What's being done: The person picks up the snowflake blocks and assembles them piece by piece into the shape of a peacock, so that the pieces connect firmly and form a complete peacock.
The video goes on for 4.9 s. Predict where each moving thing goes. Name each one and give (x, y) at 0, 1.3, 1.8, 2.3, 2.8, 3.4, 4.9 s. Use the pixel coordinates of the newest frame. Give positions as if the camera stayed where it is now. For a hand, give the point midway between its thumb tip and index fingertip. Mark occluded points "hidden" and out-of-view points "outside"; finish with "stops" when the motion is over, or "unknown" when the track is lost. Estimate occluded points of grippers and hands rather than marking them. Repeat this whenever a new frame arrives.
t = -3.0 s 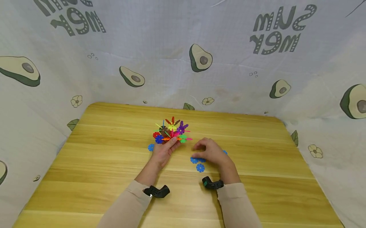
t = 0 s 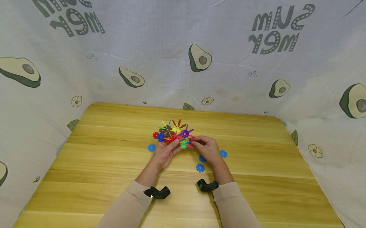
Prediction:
multicolored snowflake block assembly: (174, 134) (177, 137) (177, 136) (178, 133) (181, 138) (192, 150) (191, 154)
blue snowflake block: (202, 158) (202, 158) (202, 158) (202, 159) (203, 154) (203, 133) (194, 134)
left hand: (184, 137) (188, 139) (188, 139) (183, 136) (183, 136) (193, 144) (195, 148)
right hand: (198, 141) (196, 137) (195, 137) (204, 155) (207, 151) (211, 132) (216, 135)

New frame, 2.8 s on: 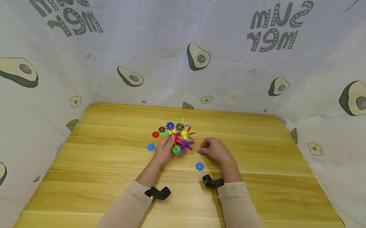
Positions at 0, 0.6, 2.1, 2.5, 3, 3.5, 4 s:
multicolored snowflake block assembly: (180, 137) (191, 149) (190, 153) (190, 152) (190, 153) (191, 157) (191, 158)
blue snowflake block: (202, 153) (202, 131) (193, 133) (189, 131) (190, 132) (192, 136) (193, 137)
blue snowflake block: hidden hidden hidden (222, 151) (217, 142) (197, 138) (197, 140)
left hand: (182, 135) (192, 143) (194, 147) (192, 144) (194, 146) (195, 149) (195, 150)
right hand: (206, 150) (210, 131) (215, 134) (226, 149) (225, 143) (207, 138) (206, 140)

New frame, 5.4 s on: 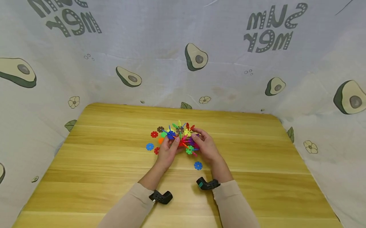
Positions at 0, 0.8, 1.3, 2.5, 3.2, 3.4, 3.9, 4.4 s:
multicolored snowflake block assembly: (184, 137) (217, 135) stops
blue snowflake block: (198, 165) (198, 165) (198, 166) (179, 144) (177, 142) (178, 143) (179, 144) (168, 135)
pink snowflake block: (215, 156) (215, 156) (215, 156) (189, 142) (184, 142) (184, 143) (182, 144) (173, 133)
left hand: (186, 137) (196, 146) (207, 169) (188, 145) (185, 143) (186, 143) (186, 144) (176, 137)
right hand: (199, 132) (233, 130) (236, 132) (196, 144) (191, 140) (191, 140) (189, 142) (185, 137)

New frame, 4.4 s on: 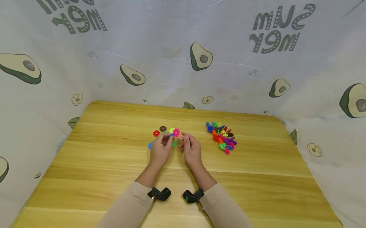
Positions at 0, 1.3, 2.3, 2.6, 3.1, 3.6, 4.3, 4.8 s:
blue snowflake block: (171, 135) (171, 137) (172, 138) (167, 133) (164, 132) (166, 131) (168, 132) (157, 129)
pink snowflake block: (176, 132) (170, 130) (173, 131) (166, 131) (157, 131) (159, 132) (161, 134) (151, 134)
green snowflake block: (174, 144) (176, 139) (177, 139) (171, 132) (168, 129) (165, 126) (166, 126) (153, 124)
yellow snowflake block: (172, 130) (172, 130) (172, 130) (172, 130) (177, 139) (173, 135) (173, 135) (162, 130)
left hand: (179, 136) (176, 135) (177, 135) (170, 132) (167, 129) (170, 132) (174, 133) (163, 131)
right hand: (187, 137) (185, 140) (184, 140) (180, 134) (180, 137) (179, 137) (178, 136) (170, 145)

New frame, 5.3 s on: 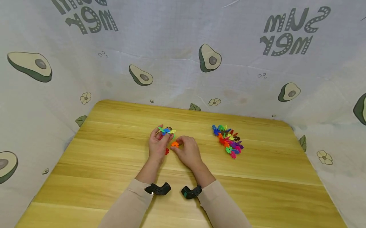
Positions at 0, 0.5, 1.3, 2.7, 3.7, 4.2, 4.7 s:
multicolored snowflake block assembly: (228, 140) (228, 140) (228, 140) (228, 140) (215, 139) stops
blue snowflake block: (166, 131) (170, 133) (174, 135) (180, 139) stops
green snowflake block: (161, 129) (166, 135) (174, 138) (180, 145) stops
yellow snowflake block: (172, 132) (175, 131) (177, 130) (181, 133) (180, 135) stops
orange snowflake block: (175, 144) (180, 135) (181, 134) (187, 135) (187, 137) stops
left hand: (172, 130) (178, 134) (183, 134) (185, 137) stops
right hand: (180, 145) (186, 136) (187, 135) (207, 134) (228, 139) (236, 138) (229, 137)

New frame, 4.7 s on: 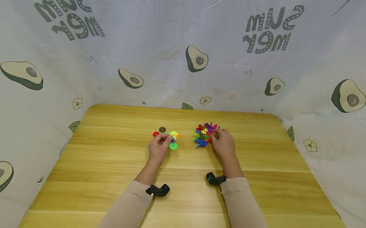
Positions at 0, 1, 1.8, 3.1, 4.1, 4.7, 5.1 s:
multicolored snowflake block assembly: (206, 135) (203, 134) (193, 134) (191, 139) (197, 137) (218, 137) (219, 137)
blue snowflake block: (173, 141) (173, 141) (175, 142) (178, 145) (191, 143) (213, 142) (220, 136)
green snowflake block: (173, 146) (173, 146) (176, 148) (179, 151) (193, 149) (214, 148) hidden
left hand: (178, 138) (178, 137) (178, 139) (182, 143) (189, 141) (174, 134) (160, 138)
right hand: (219, 133) (214, 132) (204, 133) (200, 138) (210, 134) (233, 131) (240, 128)

